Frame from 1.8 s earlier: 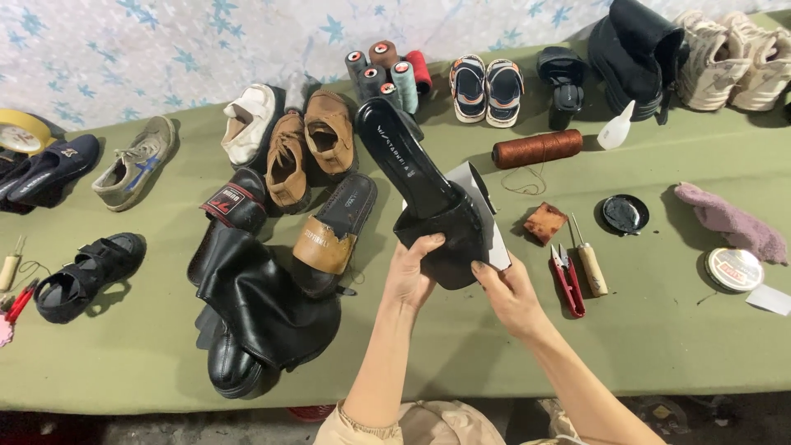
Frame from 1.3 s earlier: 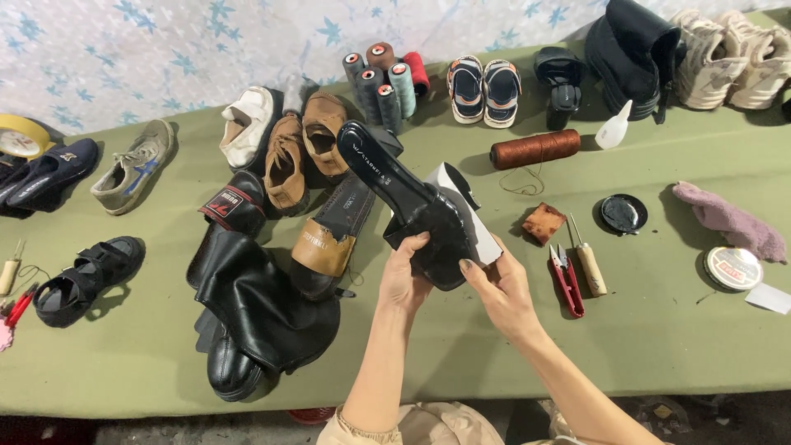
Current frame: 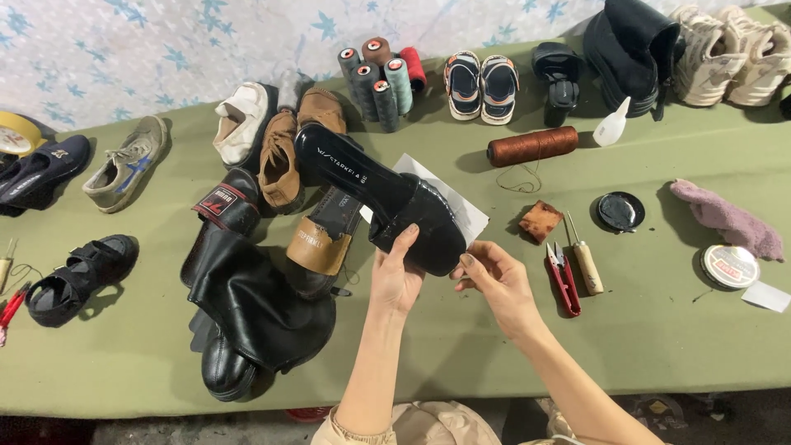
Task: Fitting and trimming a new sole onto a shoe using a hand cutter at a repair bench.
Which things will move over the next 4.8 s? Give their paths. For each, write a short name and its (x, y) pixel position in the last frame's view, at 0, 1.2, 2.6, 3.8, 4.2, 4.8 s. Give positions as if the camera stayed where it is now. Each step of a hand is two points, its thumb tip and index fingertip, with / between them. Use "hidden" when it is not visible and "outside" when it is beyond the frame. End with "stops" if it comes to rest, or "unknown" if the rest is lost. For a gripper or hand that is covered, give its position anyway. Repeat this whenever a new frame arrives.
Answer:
black heeled sandal with white-backed sole sheet attached: (389, 204) (411, 219) (398, 223) (381, 223) stops
red thread snips: (562, 281) (562, 281) (559, 278) (478, 290) stops
wooden-handled awl: (586, 262) (586, 262) (589, 254) (608, 275) stops
left hand: (417, 228)/(410, 209) (431, 238)/(419, 221) (418, 240)/(412, 225) (400, 239)/(401, 227) (398, 241)/(400, 231) (403, 243)/(406, 228)
right hand: (466, 258)/(460, 250) (777, 263)/(760, 259) (565, 280)/(581, 271) (480, 286)/(460, 279) (485, 290)/(464, 280) (482, 292)/(458, 280)

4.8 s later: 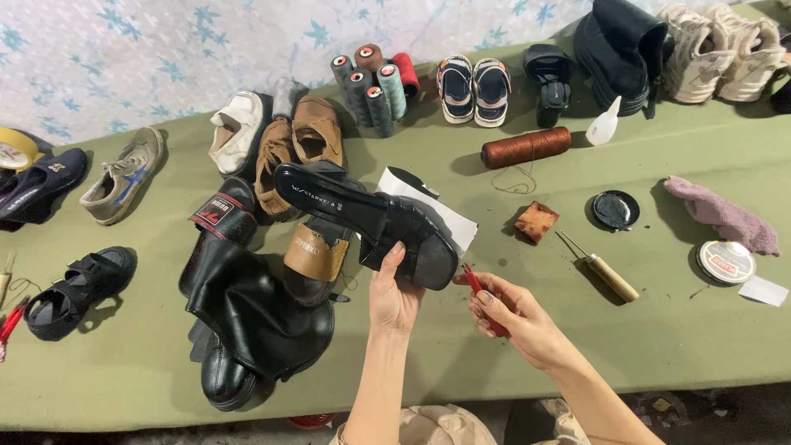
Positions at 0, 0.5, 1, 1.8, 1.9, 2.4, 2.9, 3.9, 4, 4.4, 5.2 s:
red thread snips: (480, 293) (474, 289) (471, 287) (471, 278) (472, 277) (471, 278) (473, 276) (486, 283) (485, 282) (485, 278) (475, 264)
right hand: (480, 293)/(456, 282) (474, 285)/(452, 282) (475, 288)/(453, 286) (475, 293)/(451, 285) (475, 292)/(456, 286) (475, 295)/(451, 283) (478, 294)/(458, 281) (490, 289)/(464, 298) (493, 287)/(466, 297) (490, 283)/(464, 290) (479, 266)/(466, 284)

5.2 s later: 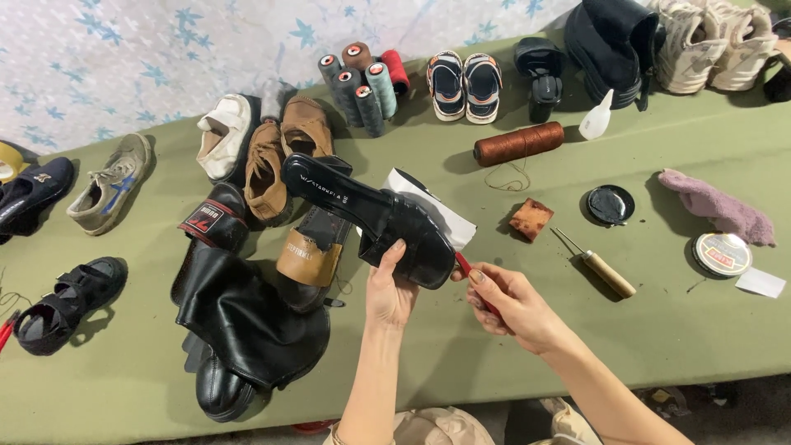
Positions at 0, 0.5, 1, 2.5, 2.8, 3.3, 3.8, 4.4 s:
black heeled sandal with white-backed sole sheet attached: (377, 220) (377, 218) (375, 218) (399, 223) stops
red thread snips: (468, 272) (460, 264) (461, 267) (476, 262) (451, 264) (450, 263) (514, 252) (507, 249)
left hand: (402, 243)/(396, 224) (400, 243)/(396, 221) (399, 246)/(397, 224) (425, 252)/(424, 238) (424, 256)/(427, 245) (416, 244)/(435, 244) (412, 247)/(417, 232) (408, 242)/(421, 232)
right hand: (474, 270)/(461, 288) (470, 268)/(451, 278) (473, 274)/(454, 284) (466, 267)/(473, 228) (455, 273)/(456, 230) (450, 280)/(464, 280) (492, 271)/(488, 229) (481, 264)/(496, 280)

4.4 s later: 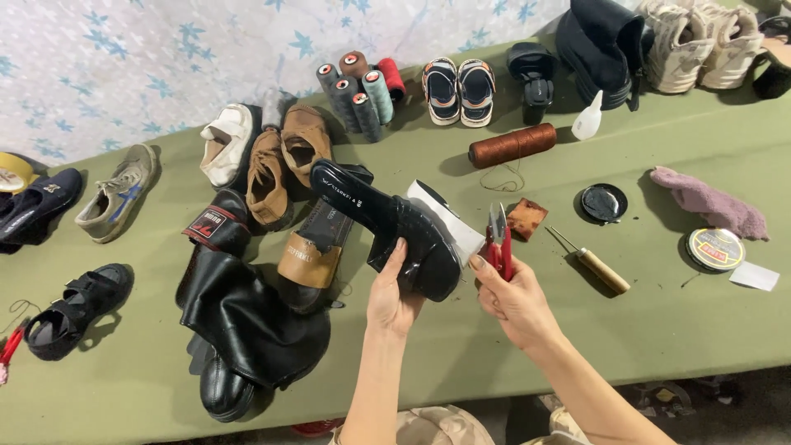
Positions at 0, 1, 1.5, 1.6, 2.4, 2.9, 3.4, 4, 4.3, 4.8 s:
black heeled sandal with white-backed sole sheet attached: (392, 227) (374, 228) (380, 231) (380, 231) (383, 234) (384, 234) (383, 234) (387, 236) stops
red thread snips: (498, 245) (467, 281) (456, 269) (457, 269) (457, 271) (459, 270) (460, 276) (463, 272) stops
left hand: (402, 241)/(416, 232) (390, 244)/(397, 230) (394, 249)/(400, 235) (394, 247)/(400, 235) (397, 246)/(405, 237) (395, 248)/(404, 238) (400, 255)/(414, 248) (403, 255)/(414, 243) (402, 256)/(415, 246) (412, 261)/(422, 246)
right hand: (474, 260)/(488, 275) (472, 280)/(449, 297) (464, 266)/(464, 299) (466, 267)/(465, 302) (465, 274)/(461, 301) (467, 273)/(464, 298) (466, 283)/(486, 307) (465, 282)/(492, 305) (466, 279)/(489, 304) (468, 275)/(479, 300)

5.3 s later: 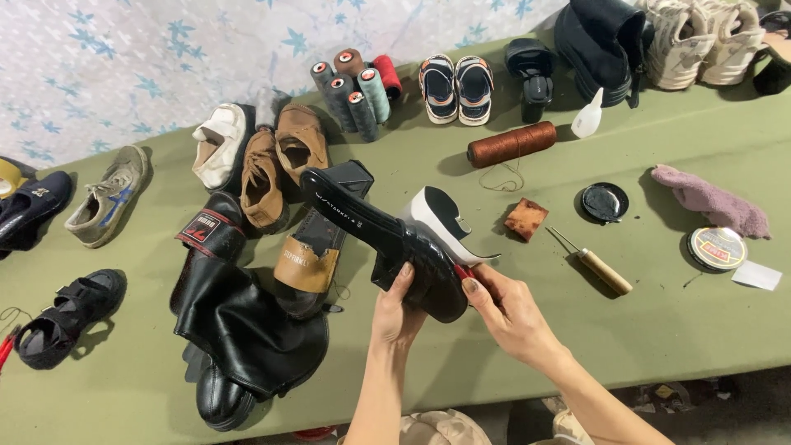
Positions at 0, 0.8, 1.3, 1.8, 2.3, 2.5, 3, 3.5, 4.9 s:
black heeled sandal with white-backed sole sheet attached: (389, 241) (398, 242) (397, 244) (395, 245) (393, 247) (398, 249) (395, 249) (395, 246) (406, 252)
left hand: (410, 265)/(420, 249) (416, 271)/(424, 249) (415, 272)/(422, 251) (415, 280)/(420, 254) (413, 280)/(418, 254) (418, 283)/(421, 255) (418, 281)/(419, 256) (415, 276)/(420, 252) (420, 285)/(424, 261)
right hand: (468, 281)/(474, 304) (475, 272)/(481, 305) (470, 276)/(480, 308) (478, 273)/(479, 301) (480, 274)/(476, 306) (479, 269)/(474, 301) (481, 283)/(486, 316) (482, 282)/(487, 316) (473, 279)/(476, 311)

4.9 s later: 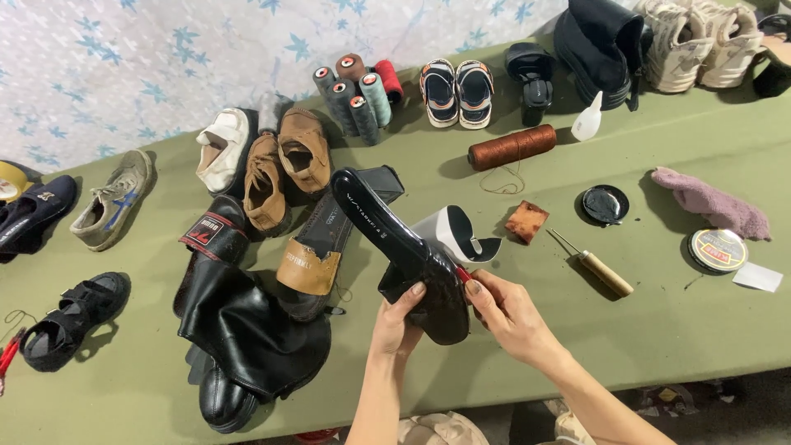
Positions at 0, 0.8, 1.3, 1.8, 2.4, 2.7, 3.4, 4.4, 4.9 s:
black heeled sandal with white-backed sole sheet attached: (407, 253) (405, 250) (400, 255) (384, 270) (365, 273) (359, 275) (367, 274) (361, 267) (352, 289)
red thread snips: (463, 276) (463, 278) (455, 283) (435, 309) (421, 308) (424, 318) (443, 315) (439, 304) (443, 316)
left hand: (421, 286)/(424, 263) (420, 289)/(421, 259) (415, 295)/(421, 271) (410, 303)/(418, 291) (394, 318)/(400, 307) (393, 304)/(398, 293) (396, 309)/(399, 299) (397, 290)/(404, 270) (386, 299)/(390, 282)
right hand: (473, 280)/(475, 312) (468, 281)/(479, 306) (463, 287)/(476, 310) (442, 312)/(457, 337) (435, 314)/(442, 339) (433, 321)/(450, 346) (452, 322)/(461, 336) (446, 305)/(462, 325) (445, 320)/(454, 330)

